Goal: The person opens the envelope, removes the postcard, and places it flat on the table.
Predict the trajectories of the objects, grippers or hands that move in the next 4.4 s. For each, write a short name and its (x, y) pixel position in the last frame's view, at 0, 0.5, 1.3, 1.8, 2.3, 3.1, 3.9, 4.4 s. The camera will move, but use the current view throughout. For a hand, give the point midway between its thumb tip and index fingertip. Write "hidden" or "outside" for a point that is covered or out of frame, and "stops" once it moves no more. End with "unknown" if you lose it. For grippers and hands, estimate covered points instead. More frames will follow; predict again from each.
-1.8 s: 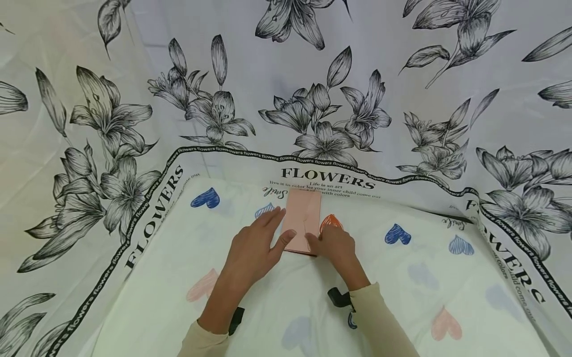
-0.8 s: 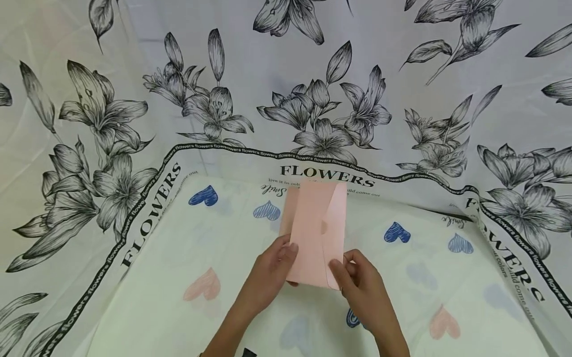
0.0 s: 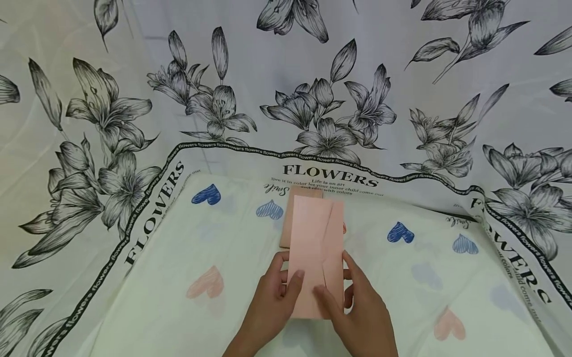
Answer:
pink envelope: (316, 257) (317, 260) (312, 254) (316, 257) (312, 258) (286, 253) (283, 258) (283, 261)
dark green postcard: hidden hidden (334, 254) (342, 260) (338, 274) (377, 252) (355, 238) (351, 240)
left hand: (297, 266) (299, 269) (292, 267) (297, 277) (292, 274) (264, 268) stops
right hand: (324, 269) (337, 272) (342, 272) (332, 275) (336, 272) (397, 251) (368, 235) (364, 237)

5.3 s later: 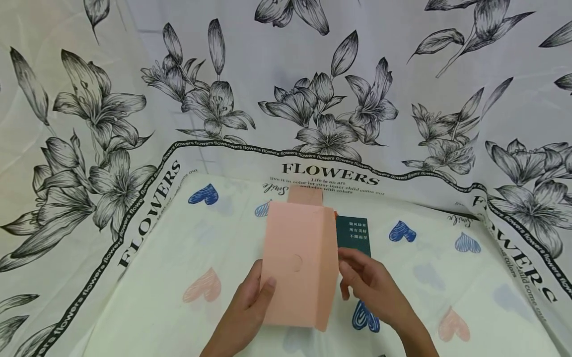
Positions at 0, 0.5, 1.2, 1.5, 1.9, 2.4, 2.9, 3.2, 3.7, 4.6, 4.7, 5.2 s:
pink envelope: (294, 264) (306, 272) (308, 281) (310, 282) (311, 284) (303, 285) (284, 287) (247, 278) (226, 282) (217, 286) stops
left hand: (272, 275) (287, 280) (287, 268) (287, 269) (288, 274) (288, 279) (269, 275) (235, 267) (211, 269) (200, 275) stops
right hand: (332, 259) (326, 274) (322, 283) (326, 285) (323, 286) (312, 290) (306, 293) (315, 291) stops

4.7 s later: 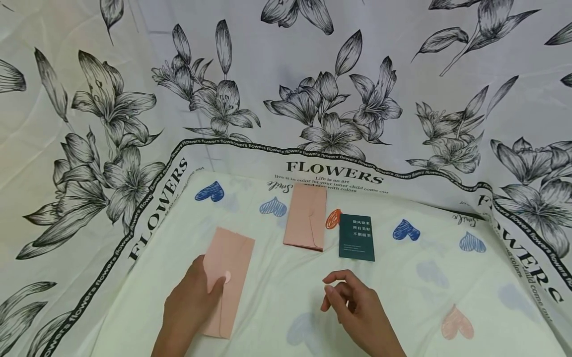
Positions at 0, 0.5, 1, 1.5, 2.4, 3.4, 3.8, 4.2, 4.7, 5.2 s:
pink envelope: (306, 216) (306, 216) (306, 216) (305, 216) (313, 221) (304, 260) (298, 269) (306, 274) (311, 276) (306, 272)
left hand: (205, 270) (204, 270) (213, 272) (255, 289) (263, 287) (281, 279) (279, 274) (289, 283) (294, 287) (285, 283)
right hand: (319, 286) (318, 285) (325, 250) (314, 230) (324, 232) (318, 281) (309, 292) (315, 281) (321, 280) (343, 274)

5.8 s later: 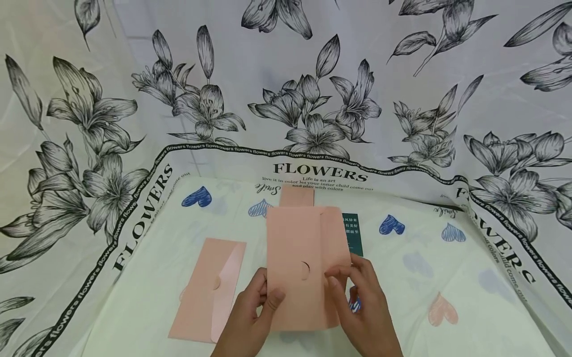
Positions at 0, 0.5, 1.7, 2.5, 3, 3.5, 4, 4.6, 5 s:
pink envelope: (298, 268) (299, 271) (297, 272) (297, 271) (294, 271) (290, 269) (284, 267) (280, 270) (288, 281)
dark green postcard: hidden hidden (329, 275) (337, 269) (341, 265) (357, 260) (393, 238) (386, 236) (385, 236)
left hand: (277, 290) (282, 291) (277, 294) (273, 295) (271, 293) (268, 290) (260, 283) (254, 276) (255, 279)
right hand: (323, 277) (316, 281) (325, 282) (343, 274) (355, 269) (376, 264) (410, 243) (398, 239) (397, 239)

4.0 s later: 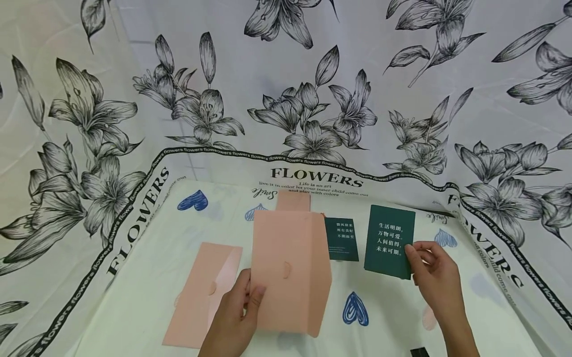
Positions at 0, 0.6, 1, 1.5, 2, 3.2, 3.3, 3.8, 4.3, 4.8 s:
pink envelope: (283, 271) (279, 273) (286, 285) (286, 288) (285, 288) (302, 287) (304, 287) (304, 290) (296, 298) (238, 283)
dark green postcard: (389, 242) (381, 240) (380, 240) (376, 241) stops
left hand: (259, 286) (253, 279) (254, 282) (256, 284) (265, 299) (282, 293) (285, 294) (287, 294) (286, 288) (222, 273)
right hand: (405, 247) (393, 244) (392, 243) (388, 246) (386, 248) (320, 287) (319, 288) (316, 289) (306, 295) (304, 294)

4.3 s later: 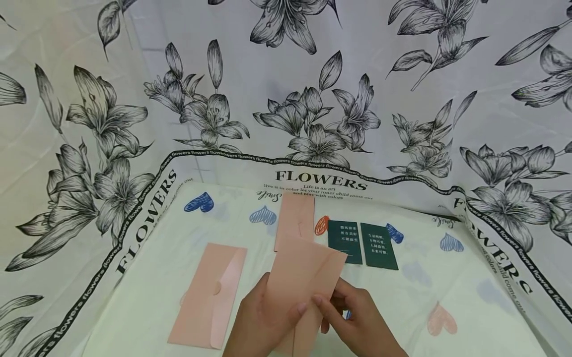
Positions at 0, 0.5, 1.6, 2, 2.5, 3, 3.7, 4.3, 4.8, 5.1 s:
pink envelope: (299, 297) (242, 283) (214, 289) (212, 294) stops
pink envelope: (296, 219) (296, 219) (296, 219) (296, 219) (297, 228) (304, 228) (313, 245) (309, 276) (300, 293) (305, 301)
left hand: (289, 288) (227, 272) (197, 280) (197, 282) (205, 275) (213, 274) (253, 272) (268, 269) (261, 265) (269, 273)
right hand: (308, 295) (306, 294) (307, 282) (308, 247) (304, 239) (312, 235) (314, 253) (302, 282) (299, 294) (301, 287)

